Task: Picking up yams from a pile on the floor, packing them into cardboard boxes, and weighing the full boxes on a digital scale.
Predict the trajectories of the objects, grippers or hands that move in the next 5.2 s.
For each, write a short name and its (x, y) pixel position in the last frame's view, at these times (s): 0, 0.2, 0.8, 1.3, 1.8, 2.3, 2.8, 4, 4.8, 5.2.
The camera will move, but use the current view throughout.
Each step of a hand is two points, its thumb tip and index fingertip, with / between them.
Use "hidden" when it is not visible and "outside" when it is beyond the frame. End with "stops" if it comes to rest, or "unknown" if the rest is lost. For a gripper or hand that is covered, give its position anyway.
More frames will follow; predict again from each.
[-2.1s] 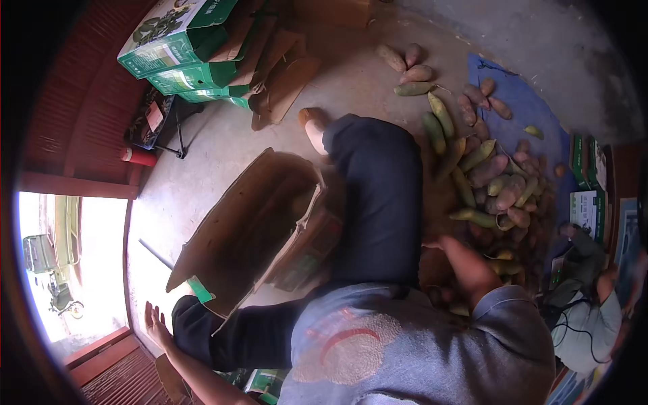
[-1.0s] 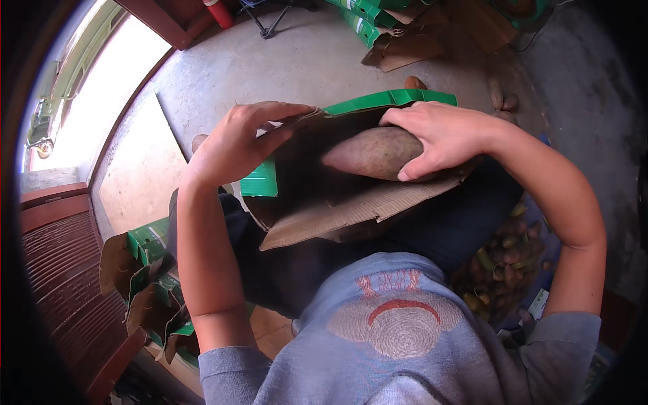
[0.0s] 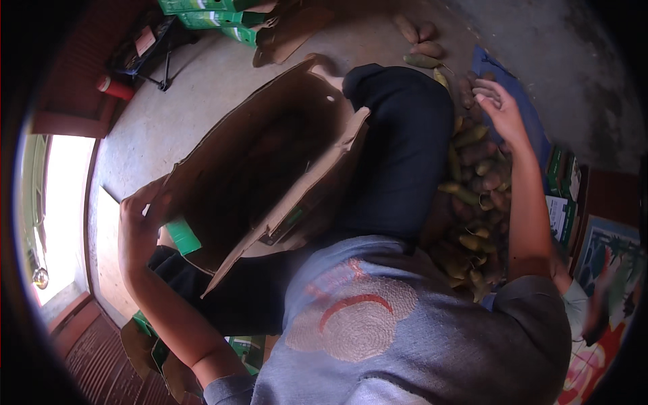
green printed cardboard box: (265, 172) (261, 166) (261, 166) (261, 166) (261, 166) (261, 166) (262, 190) (256, 162) stops
large pinkish yam: hidden hidden hidden hidden (484, 116) (328, 88) (258, 190) hidden hidden hidden
long green radish: (461, 192) (461, 192) (461, 192) (461, 192) (461, 192) (461, 192) (461, 192) (461, 192) (461, 192) (442, 193)
left hand: (166, 196)/(166, 180) (159, 197)/(158, 168) (108, 252)/(112, 244) (108, 242)/(112, 233) (95, 229)/(100, 209) (158, 212)/(158, 183) (164, 204)/(164, 190) (121, 239)/(116, 227) (108, 277)/(106, 267) (107, 274)/(105, 265)
right hand: (480, 94)/(478, 81) (451, 152)/(455, 140) (400, 190)/(412, 172) (399, 193)/(405, 184) (479, 130)/(497, 116) (333, 126)/(275, 69) (253, 210)/(239, 196) (438, 193)/(440, 187) (463, 193)/(464, 184) (443, 211)/(453, 197)

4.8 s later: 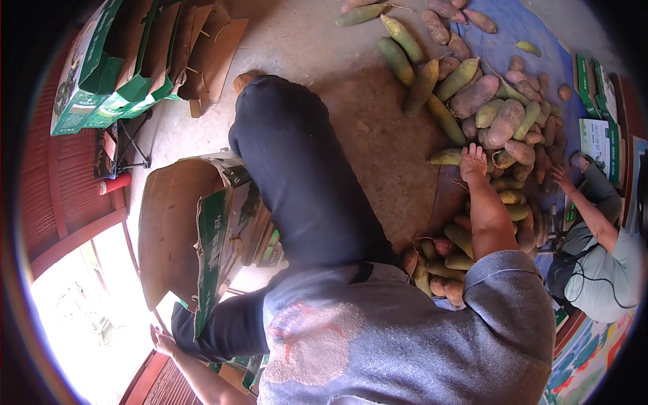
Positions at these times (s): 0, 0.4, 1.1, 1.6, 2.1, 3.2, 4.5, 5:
green printed cardboard box: (194, 233) (194, 233) (194, 233) (205, 246) (213, 237) (204, 234) stops
long green radish: (449, 157) (436, 168) (335, 23) (203, 236) (208, 232) stops
long yellow-green radish: (421, 87) (421, 87) hidden hidden hidden (428, 81) hidden (429, 112)
left hand: (155, 328)/(152, 322) (154, 327)/(152, 321) (137, 305)/(135, 285) (150, 289)/(150, 284) (154, 288)/(152, 284) (156, 333)/(154, 329) (156, 340)/(154, 336) (135, 318)/(131, 306)
right hand: (467, 158)/(468, 145) (447, 186)/(458, 165) (377, 55)/(396, 6) (188, 260)/(173, 242) (103, 210)/(85, 193) (412, 98)/(425, 103) (396, 183)/(416, 170) (435, 135)/(456, 110)

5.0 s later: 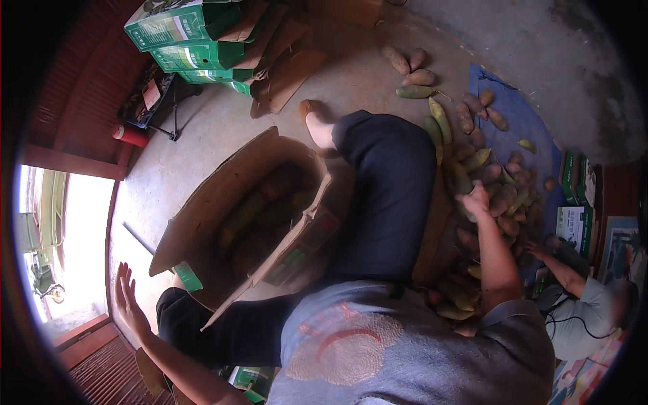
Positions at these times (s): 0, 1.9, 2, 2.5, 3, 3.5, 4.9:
long yellow-green radish: (458, 178) (267, 214) stops
left hand: (120, 280)/(119, 265) (121, 267)/(124, 247) (120, 270)/(121, 251) (143, 283)/(140, 274) (143, 296)/(140, 289) (136, 309)/(135, 303) (131, 298)/(129, 292)
right hand: (460, 195)/(476, 181) (456, 167)/(454, 170) (452, 180)/(449, 184) (424, 220)/(420, 214) (417, 225)/(414, 219) (454, 200)/(463, 191) (420, 240)/(435, 230)

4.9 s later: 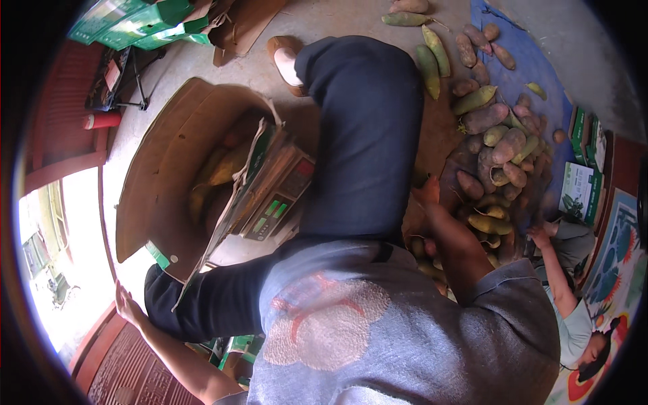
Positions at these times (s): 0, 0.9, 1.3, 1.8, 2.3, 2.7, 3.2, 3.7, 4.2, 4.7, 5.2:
green printed cardboard box: (200, 182) (207, 198) (209, 194) (198, 187) stops
left hand: (121, 282)/(118, 276) (124, 242)/(123, 227) (125, 239)/(127, 228) outside unknown
right hand: (416, 186)/(433, 174) (198, 179)/(159, 163) (198, 159)/(172, 147) (455, 124)/(454, 118) (408, 163)/(408, 154) (409, 165)/(408, 157) (406, 170)/(406, 163) (417, 170)/(417, 164) (401, 185)/(402, 179) (397, 190)/(398, 183) (407, 171)/(408, 165)

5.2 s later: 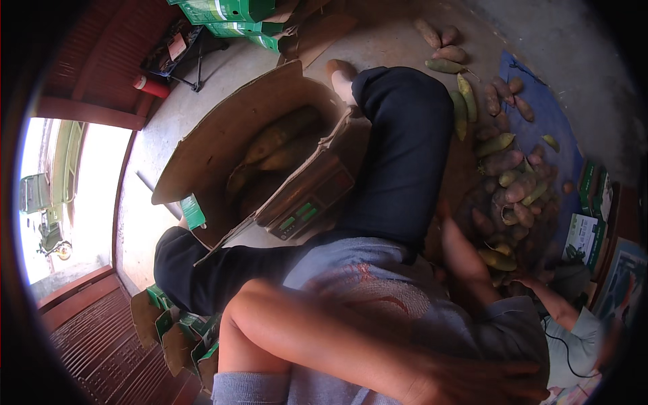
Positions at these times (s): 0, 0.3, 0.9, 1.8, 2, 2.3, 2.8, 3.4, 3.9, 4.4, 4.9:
green printed cardboard box: (255, 157) (255, 157) (255, 157) (272, 157) (264, 165) (265, 169) (160, 174) (130, 252) (149, 267) (136, 262) (136, 262)
right hand: (436, 201)/(437, 196) (439, 201)/(440, 197) (445, 102)/(444, 108) (321, 162)/(326, 160) (311, 166)/(313, 163) (295, 152)/(283, 157) (145, 187)/(141, 192) (132, 257)/(134, 258) (153, 206)/(140, 208) (180, 98)/(165, 77) (249, 12)/outside

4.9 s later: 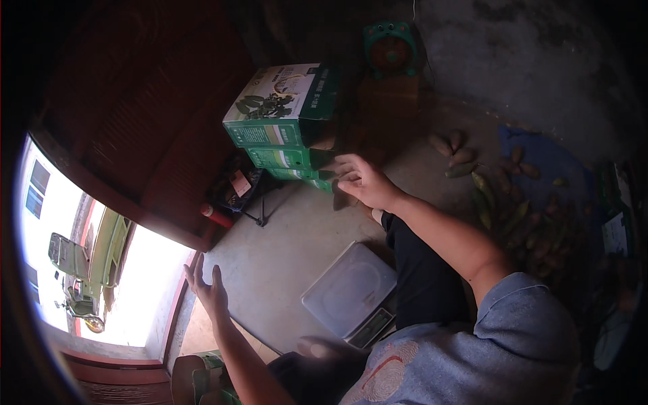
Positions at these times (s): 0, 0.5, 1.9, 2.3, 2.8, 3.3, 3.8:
green printed cardboard box: (281, 104) (277, 107) (298, 152) (321, 243) (346, 276) (359, 287) (357, 286)
left hand: (216, 270)/(202, 256) (238, 278)/(225, 264) (225, 242)/(207, 233) (209, 268)/(197, 260) (295, 297)/(276, 261) (293, 280)/(287, 282) (293, 283)/(286, 287)
right hand: (340, 185)/(338, 162) (333, 115)/(337, 118) (313, 106)/(301, 102) (319, 182)/(308, 181) (413, 245)/(406, 243) (423, 244)/(416, 242) (424, 242)/(414, 242)

